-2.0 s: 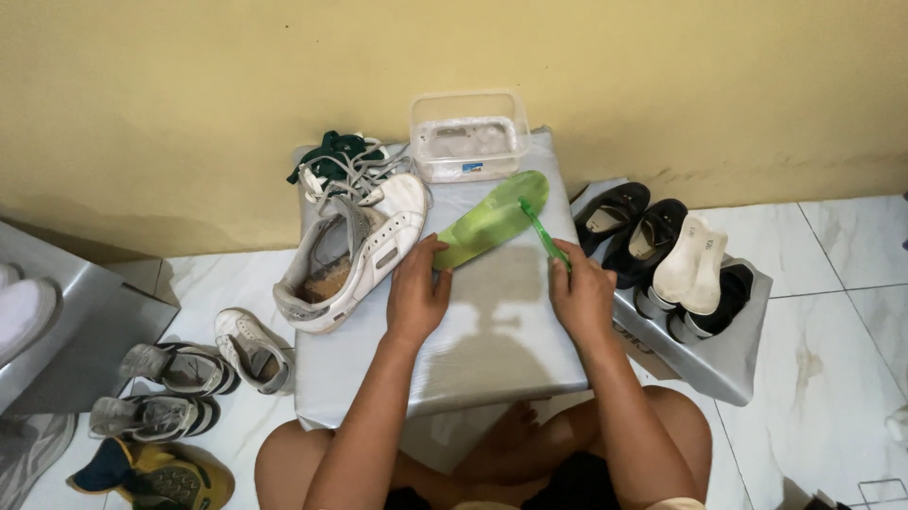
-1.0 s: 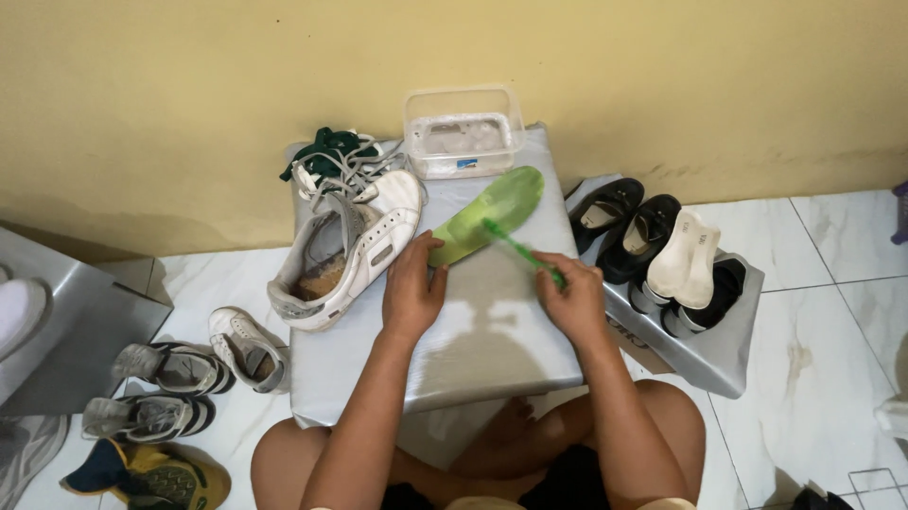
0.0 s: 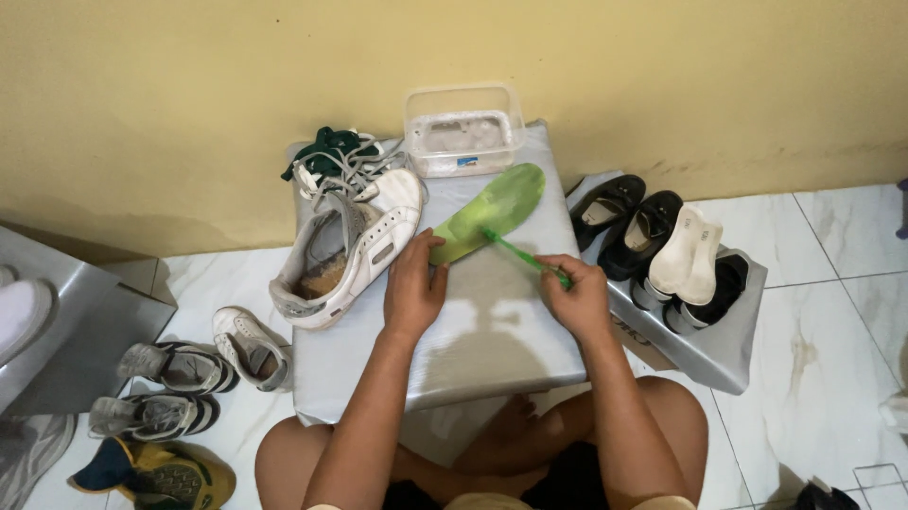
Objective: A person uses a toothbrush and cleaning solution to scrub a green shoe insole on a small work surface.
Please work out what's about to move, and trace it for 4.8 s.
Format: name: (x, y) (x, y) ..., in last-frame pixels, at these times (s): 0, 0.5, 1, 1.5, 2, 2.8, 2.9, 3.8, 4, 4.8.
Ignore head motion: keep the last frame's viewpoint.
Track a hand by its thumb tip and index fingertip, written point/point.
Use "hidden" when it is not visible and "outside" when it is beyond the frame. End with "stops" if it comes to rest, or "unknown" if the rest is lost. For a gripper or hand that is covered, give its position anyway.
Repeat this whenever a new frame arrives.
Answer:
green toothbrush: (526, 256) (527, 257) (516, 155) (466, 133) (466, 143) (469, 145) (469, 144) (480, 134) (502, 134) (521, 157)
right hand: (553, 273)/(543, 258) (549, 274)/(540, 259) (534, 196)/(528, 180) (464, 127)/(462, 130) (471, 156)/(466, 148) (477, 157)/(471, 150) (476, 157)/(471, 150) (494, 142)/(484, 136) (528, 147)/(512, 137) (535, 190)/(526, 171)

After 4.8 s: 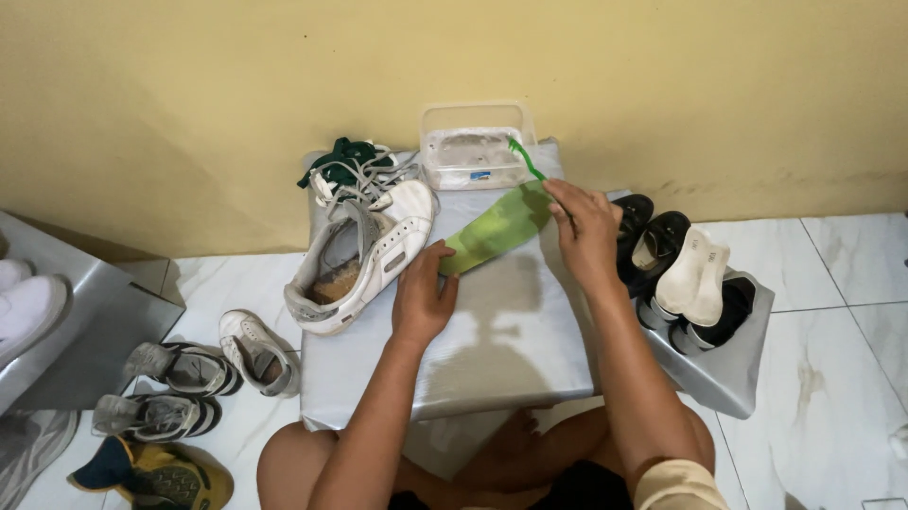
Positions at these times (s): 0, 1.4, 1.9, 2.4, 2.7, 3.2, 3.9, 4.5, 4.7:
green toothbrush: (535, 171) (562, 245) (545, 251) (546, 246) (548, 241) (546, 243) (548, 242) (558, 243) (563, 237)
right hand: (548, 204)/(540, 185) (583, 264)/(582, 252) (568, 264)/(564, 254) (569, 267)/(561, 255) (570, 266)/(562, 256) (570, 267)/(561, 258) (568, 264)/(559, 251) (581, 264)/(569, 252) (585, 262)/(573, 249)

